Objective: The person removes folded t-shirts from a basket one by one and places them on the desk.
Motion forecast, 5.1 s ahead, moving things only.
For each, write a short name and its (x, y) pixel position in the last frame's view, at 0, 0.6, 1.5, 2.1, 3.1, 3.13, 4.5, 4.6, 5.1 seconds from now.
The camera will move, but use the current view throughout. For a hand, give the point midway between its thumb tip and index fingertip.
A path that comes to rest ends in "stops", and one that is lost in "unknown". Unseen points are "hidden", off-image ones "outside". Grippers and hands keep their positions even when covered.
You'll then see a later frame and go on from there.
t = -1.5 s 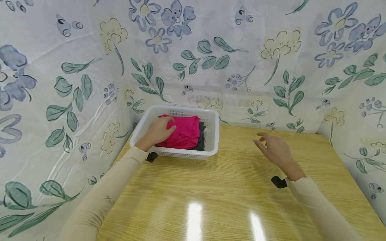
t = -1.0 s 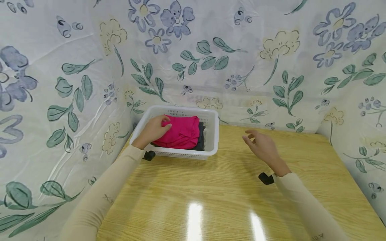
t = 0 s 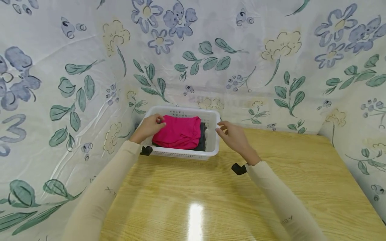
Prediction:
right hand: (207, 127) (192, 125) (183, 127) (181, 126) (176, 131) (176, 131) (177, 132) (178, 131) (183, 127)

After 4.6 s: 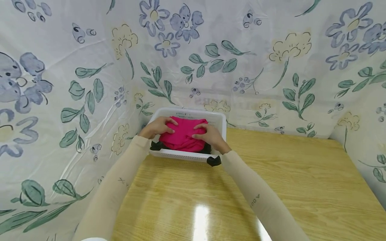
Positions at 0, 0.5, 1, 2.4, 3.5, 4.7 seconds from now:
pink folded t-shirt: (184, 135) (188, 131) (197, 129) (229, 129) (251, 136) (251, 143)
left hand: (167, 128) (169, 125) (177, 123) (208, 122) (229, 129) (229, 135)
right hand: (183, 133) (189, 129) (198, 127) (230, 127) (250, 135) (247, 141)

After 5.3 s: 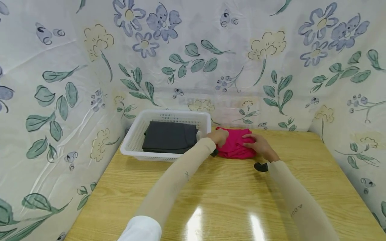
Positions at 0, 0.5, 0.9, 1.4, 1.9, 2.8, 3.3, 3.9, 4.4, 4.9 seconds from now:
left hand: (212, 143) (214, 137) (216, 128) (207, 122) (190, 121) (161, 122) (148, 124) (143, 127) (144, 130) (147, 132)
right hand: (232, 140) (235, 137) (234, 131) (220, 125) (207, 125) (182, 130) (173, 134) stops

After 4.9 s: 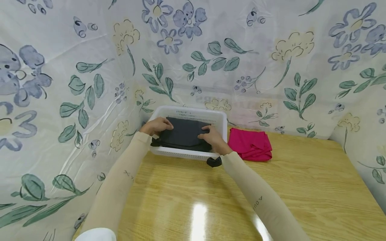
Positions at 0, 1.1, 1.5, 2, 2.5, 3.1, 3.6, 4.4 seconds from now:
dark gray folded t-shirt: (185, 134) (186, 134) (186, 134) (186, 133) (192, 126) (202, 125) (214, 124) (238, 128)
left hand: (164, 127) (164, 129) (164, 128) (165, 126) (170, 120) (178, 119) (187, 118) (209, 121)
right hand: (190, 132) (188, 128) (187, 128) (188, 127) (196, 120) (210, 119) (221, 119) (245, 123)

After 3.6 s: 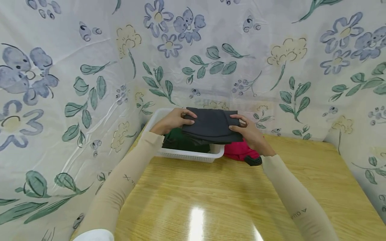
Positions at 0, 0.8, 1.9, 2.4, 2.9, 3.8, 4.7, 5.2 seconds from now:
dark gray folded t-shirt: (212, 125) (236, 129) (269, 137) (281, 142) (289, 146) (296, 149) (294, 151) (295, 153)
left hand: (186, 120) (207, 123) (240, 132) (252, 138) (261, 143) (267, 145) (263, 146) (262, 143)
right hand: (219, 121) (243, 125) (275, 135) (287, 140) (294, 143) (299, 145) (300, 149) (300, 140)

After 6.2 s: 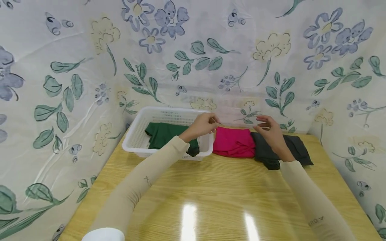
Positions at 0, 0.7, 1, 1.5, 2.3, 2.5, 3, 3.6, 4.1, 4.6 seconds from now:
left hand: (209, 124) (174, 120) (165, 119) (153, 120) (150, 125) (151, 127) (151, 127) (153, 130) (152, 133) (152, 127)
right hand: (244, 121) (205, 122) (193, 124) (181, 127) (177, 131) (176, 133) (176, 136) (175, 134) (174, 135) (175, 130)

